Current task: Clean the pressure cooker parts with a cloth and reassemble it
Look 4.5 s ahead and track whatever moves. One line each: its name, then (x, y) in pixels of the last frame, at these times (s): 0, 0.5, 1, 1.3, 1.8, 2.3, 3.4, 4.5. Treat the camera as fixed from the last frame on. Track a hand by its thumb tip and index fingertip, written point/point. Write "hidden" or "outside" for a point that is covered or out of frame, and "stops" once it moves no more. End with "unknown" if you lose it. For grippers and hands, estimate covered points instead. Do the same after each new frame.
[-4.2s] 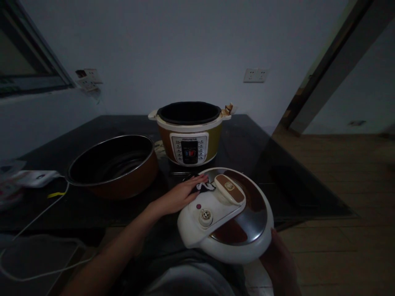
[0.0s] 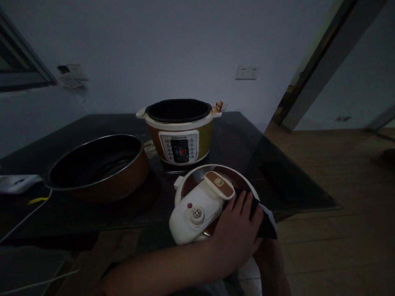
black and white cloth: (258, 215) (255, 216) (237, 241) (201, 247) (188, 193) (191, 213) (194, 184) (189, 173)
left hand: (263, 237)/(259, 206) (263, 230)/(259, 197) (239, 264)/(250, 229) (190, 245)/(210, 234) (186, 195)/(192, 187) (194, 226)/(199, 199) (190, 193)/(200, 178) (187, 173)/(191, 169)

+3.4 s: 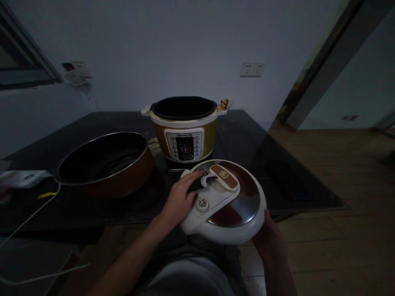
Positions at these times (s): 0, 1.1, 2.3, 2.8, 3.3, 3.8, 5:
black and white cloth: (199, 181) (195, 170) (248, 198) (247, 203) (241, 217) (246, 204) (230, 168)
left hand: (195, 190)/(205, 175) (192, 170)/(196, 167) (247, 203)/(248, 197) (242, 207)/(248, 193) (240, 226)/(248, 204) (255, 218)/(256, 196) (230, 169)/(230, 169)

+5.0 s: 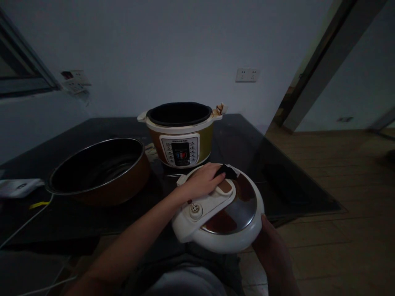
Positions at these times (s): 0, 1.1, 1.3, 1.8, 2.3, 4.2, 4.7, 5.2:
black and white cloth: (226, 173) (215, 170) (214, 167) (229, 181) (207, 163) (194, 193) (236, 228) (159, 226)
left hand: (225, 174)/(226, 174) (215, 172)/(219, 164) (213, 167)/(216, 158) (238, 185)/(238, 170) (205, 156)/(210, 154) (212, 209)/(214, 192) (244, 264)/(259, 236) (168, 199)/(179, 201)

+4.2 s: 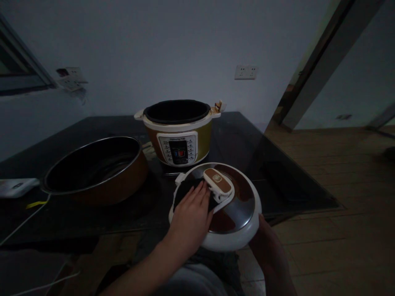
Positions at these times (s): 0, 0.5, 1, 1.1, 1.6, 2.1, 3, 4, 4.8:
white and steel pressure cooker lid: (217, 206) (216, 204) (217, 207) (216, 207) (218, 206) (222, 193) (237, 169) (276, 201) (265, 193)
black and white cloth: (191, 192) (234, 226) (156, 225) (149, 222) (167, 233) (166, 210) (173, 172) (227, 140) (227, 148)
left hand: (210, 208)/(212, 191) (242, 262)/(257, 234) (164, 198)/(176, 200) (156, 199)/(167, 202) (182, 241)/(175, 206) (172, 209)/(177, 185) (189, 177)/(190, 157) (241, 143)/(236, 148) (240, 151)/(233, 157)
right hand: (255, 216)/(247, 205) (258, 215)/(246, 210) (259, 215)/(247, 204) (258, 214)/(247, 204) (266, 201)/(252, 194) (277, 178)/(264, 174) (265, 175)/(263, 166) (319, 202)/(312, 197) (314, 198)/(300, 198)

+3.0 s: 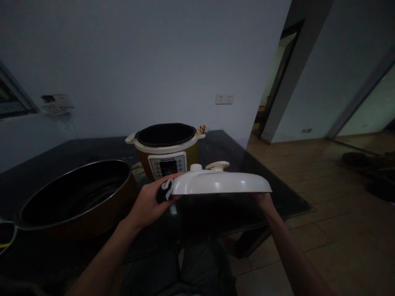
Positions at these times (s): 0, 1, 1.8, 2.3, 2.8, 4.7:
white and steel pressure cooker lid: (221, 183) (256, 208) (248, 203) (246, 201) (246, 200) (237, 174)
black and white cloth: (165, 191) (212, 158) (213, 164) (213, 162) (194, 207) (178, 215)
left hand: (180, 194)/(180, 175) (223, 160)/(220, 164) (225, 166)/(219, 172) (219, 164)/(217, 165) (203, 205)/(204, 191) (184, 202)/(190, 184)
right hand: (246, 186)/(245, 178) (289, 205)/(286, 202) (284, 202)/(276, 203) (281, 199)/(271, 202) (278, 203)/(268, 208) (214, 223)/(212, 213)

